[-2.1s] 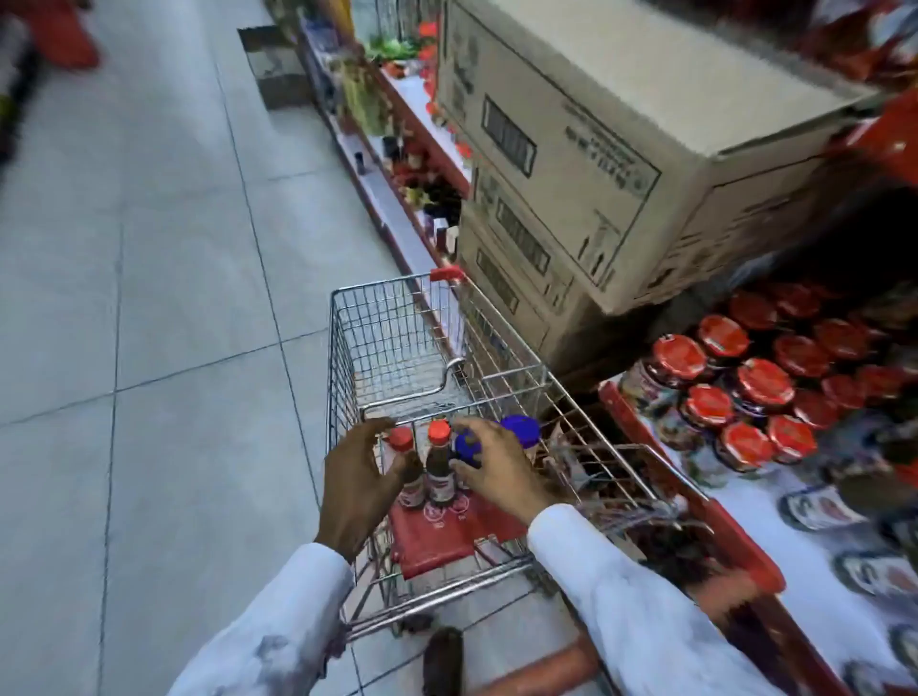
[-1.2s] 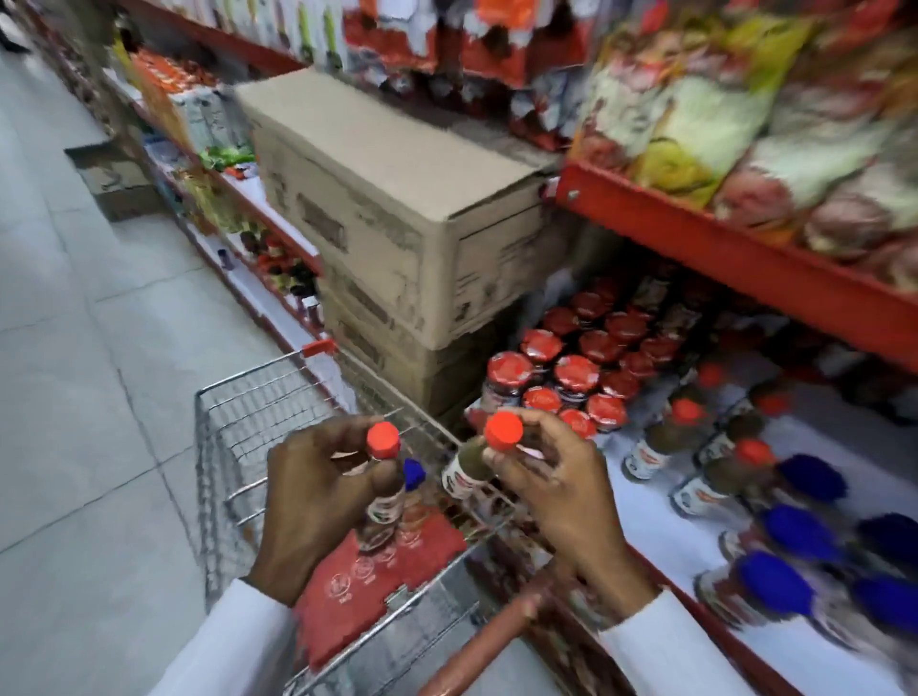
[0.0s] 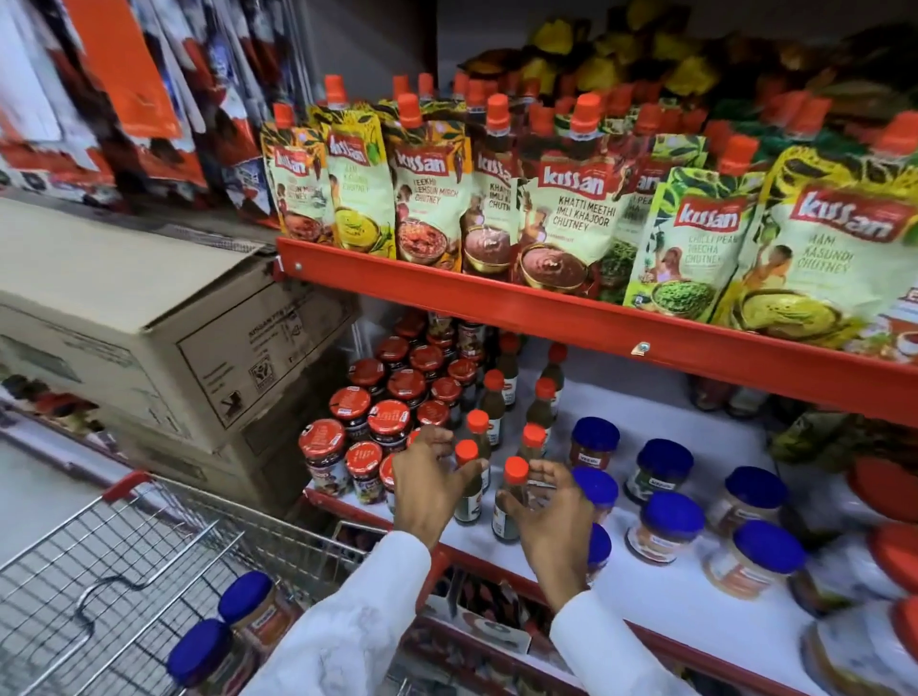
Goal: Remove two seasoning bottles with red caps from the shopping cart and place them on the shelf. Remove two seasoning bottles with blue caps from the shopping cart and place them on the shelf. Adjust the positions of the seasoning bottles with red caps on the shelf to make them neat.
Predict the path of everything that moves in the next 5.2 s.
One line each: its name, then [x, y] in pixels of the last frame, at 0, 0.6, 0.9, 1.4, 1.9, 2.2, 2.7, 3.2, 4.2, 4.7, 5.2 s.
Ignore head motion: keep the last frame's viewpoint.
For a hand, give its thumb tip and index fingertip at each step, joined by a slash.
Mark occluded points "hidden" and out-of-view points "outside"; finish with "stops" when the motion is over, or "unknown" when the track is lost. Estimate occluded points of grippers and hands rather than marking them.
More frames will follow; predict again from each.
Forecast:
blue-lidded seasoning jar: [211, 659] [211, 659] [204, 662] [213, 662] [236, 588] [435, 519] [678, 563] [673, 573] stops
blue-lidded seasoning jar: [258, 611] [258, 611] [257, 609] [270, 610] [323, 538] [542, 526] [774, 593] [741, 597] [754, 600] stops
left hand: [489, 463]/[452, 441] [176, 630]/[172, 646] [213, 675]/[175, 690] [225, 665]/[184, 675] [253, 613]/[214, 580] [456, 563]/[427, 505] [721, 596]/[679, 542] [705, 601]/[677, 557] [453, 454]/[446, 428] [471, 462]/[476, 433] [480, 475]/[481, 436]
right hand: [502, 493]/[524, 468] [309, 578]/[306, 537] [250, 623]/[252, 592] [245, 640]/[255, 587] [292, 580]/[307, 518] [538, 576]/[547, 499] [784, 617]/[810, 574] [756, 616]/[776, 587] [510, 479]/[512, 452] [519, 489]/[513, 468] [505, 494]/[518, 460]

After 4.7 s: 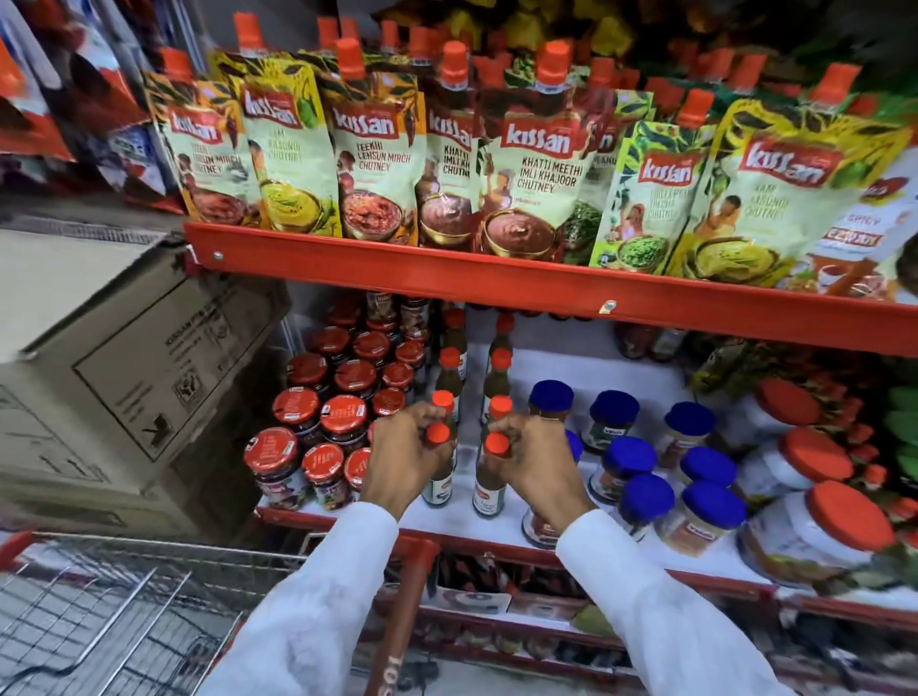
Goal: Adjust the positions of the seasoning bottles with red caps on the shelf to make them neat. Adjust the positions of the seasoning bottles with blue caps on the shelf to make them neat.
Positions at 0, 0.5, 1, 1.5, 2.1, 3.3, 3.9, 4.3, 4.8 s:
left hand: [446, 445]/[446, 415] [458, 456]/[452, 417] [449, 461]/[450, 436] [445, 462]/[443, 428] [449, 463]/[444, 429] [639, 513]/[626, 490] [619, 523]/[635, 502] [615, 522]/[632, 501] [685, 496]/[689, 467]
right hand: [497, 462]/[488, 443] [485, 470]/[492, 434] [488, 474]/[490, 443] [489, 480]/[490, 442] [493, 482]/[490, 445] [690, 517]/[665, 480] [672, 529]/[660, 503] [664, 533]/[660, 499] [750, 531]/[751, 503]

